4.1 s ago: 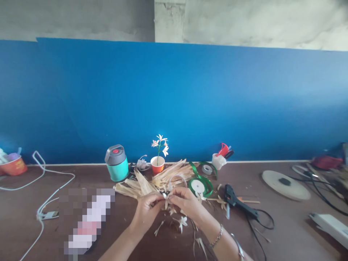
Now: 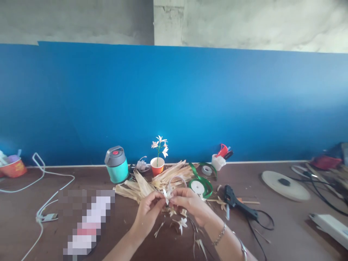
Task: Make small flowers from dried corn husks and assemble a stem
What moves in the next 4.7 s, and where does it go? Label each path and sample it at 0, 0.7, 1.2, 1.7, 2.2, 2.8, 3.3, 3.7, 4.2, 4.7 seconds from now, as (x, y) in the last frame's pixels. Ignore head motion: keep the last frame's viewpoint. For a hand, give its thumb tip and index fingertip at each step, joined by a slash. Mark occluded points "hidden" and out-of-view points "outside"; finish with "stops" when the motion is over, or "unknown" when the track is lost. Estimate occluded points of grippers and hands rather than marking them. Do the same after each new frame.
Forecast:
left hand: (166, 199)/(166, 203) (162, 200)/(166, 201) (160, 201)/(166, 201) (159, 203)/(165, 201) (160, 200)/(164, 201) (159, 200)/(162, 203) (159, 199)/(163, 200) (161, 202)/(163, 200) (158, 200)/(161, 204) (159, 199)/(162, 202)

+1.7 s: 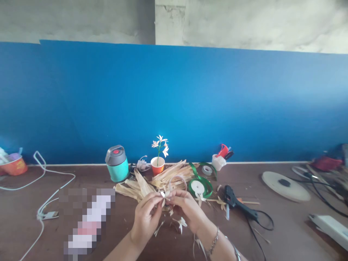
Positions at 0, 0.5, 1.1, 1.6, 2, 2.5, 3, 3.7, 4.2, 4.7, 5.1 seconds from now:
small cream corn-husk flower: (200, 198) (200, 198) (200, 198) (200, 198) (200, 198) (200, 198) (200, 198) (199, 199) (195, 206) hidden hidden
right hand: (166, 199)/(169, 201) (168, 197)/(168, 200) (167, 199)/(167, 200) (168, 202)/(168, 201) (167, 200)/(168, 201) (167, 201)/(168, 200) (170, 198)/(171, 201) (206, 194)/(200, 195) (197, 197)/(197, 202) (232, 167)/(229, 166) (172, 211)/(171, 213)

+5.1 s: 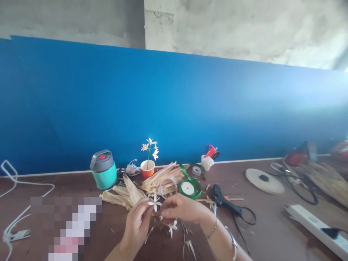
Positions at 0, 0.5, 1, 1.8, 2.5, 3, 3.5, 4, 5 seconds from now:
left hand: (150, 207)/(154, 208) (150, 206)/(155, 205) (147, 203)/(153, 197) (150, 205)/(153, 205) (148, 205)/(150, 205) (149, 206)/(151, 211) (151, 204)/(153, 207) (149, 202)/(150, 202) (151, 203)/(151, 209)
right hand: (162, 215)/(160, 218) (162, 191)/(159, 205) (159, 200)/(161, 203) (156, 205)/(157, 209) (154, 205)/(156, 211) (152, 206)/(155, 214) (157, 198)/(159, 203) (157, 199)/(161, 203) (155, 202)/(159, 205)

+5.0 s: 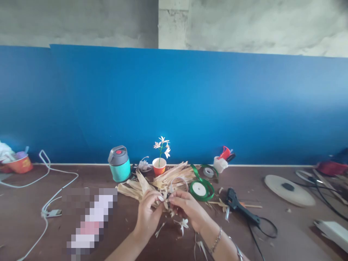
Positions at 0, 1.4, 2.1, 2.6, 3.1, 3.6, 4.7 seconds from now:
small white corn-husk flower: (164, 199) (171, 189) (170, 190) (170, 190) (168, 194) (164, 199) (165, 198)
left hand: (163, 200)/(163, 205) (164, 199)/(165, 202) (157, 193)/(159, 205) (160, 195)/(161, 197) (162, 197)/(162, 189) (162, 199)/(162, 204) (164, 200)/(164, 203)
right hand: (168, 199)/(171, 202) (175, 192)/(177, 194) (174, 192)/(177, 195) (173, 192)/(176, 194) (171, 195)/(175, 198) (168, 199)/(170, 202) (168, 201)/(171, 204)

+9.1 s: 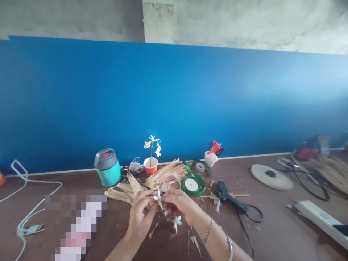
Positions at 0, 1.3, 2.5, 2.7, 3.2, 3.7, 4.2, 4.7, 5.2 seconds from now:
right hand: (162, 198)/(164, 205) (160, 200)/(162, 202) (161, 198)/(163, 199) (161, 199)/(163, 201) (160, 202)/(163, 202) (160, 201)/(163, 203) (162, 192)/(163, 196) (168, 184)/(167, 190) (160, 198)/(163, 205)

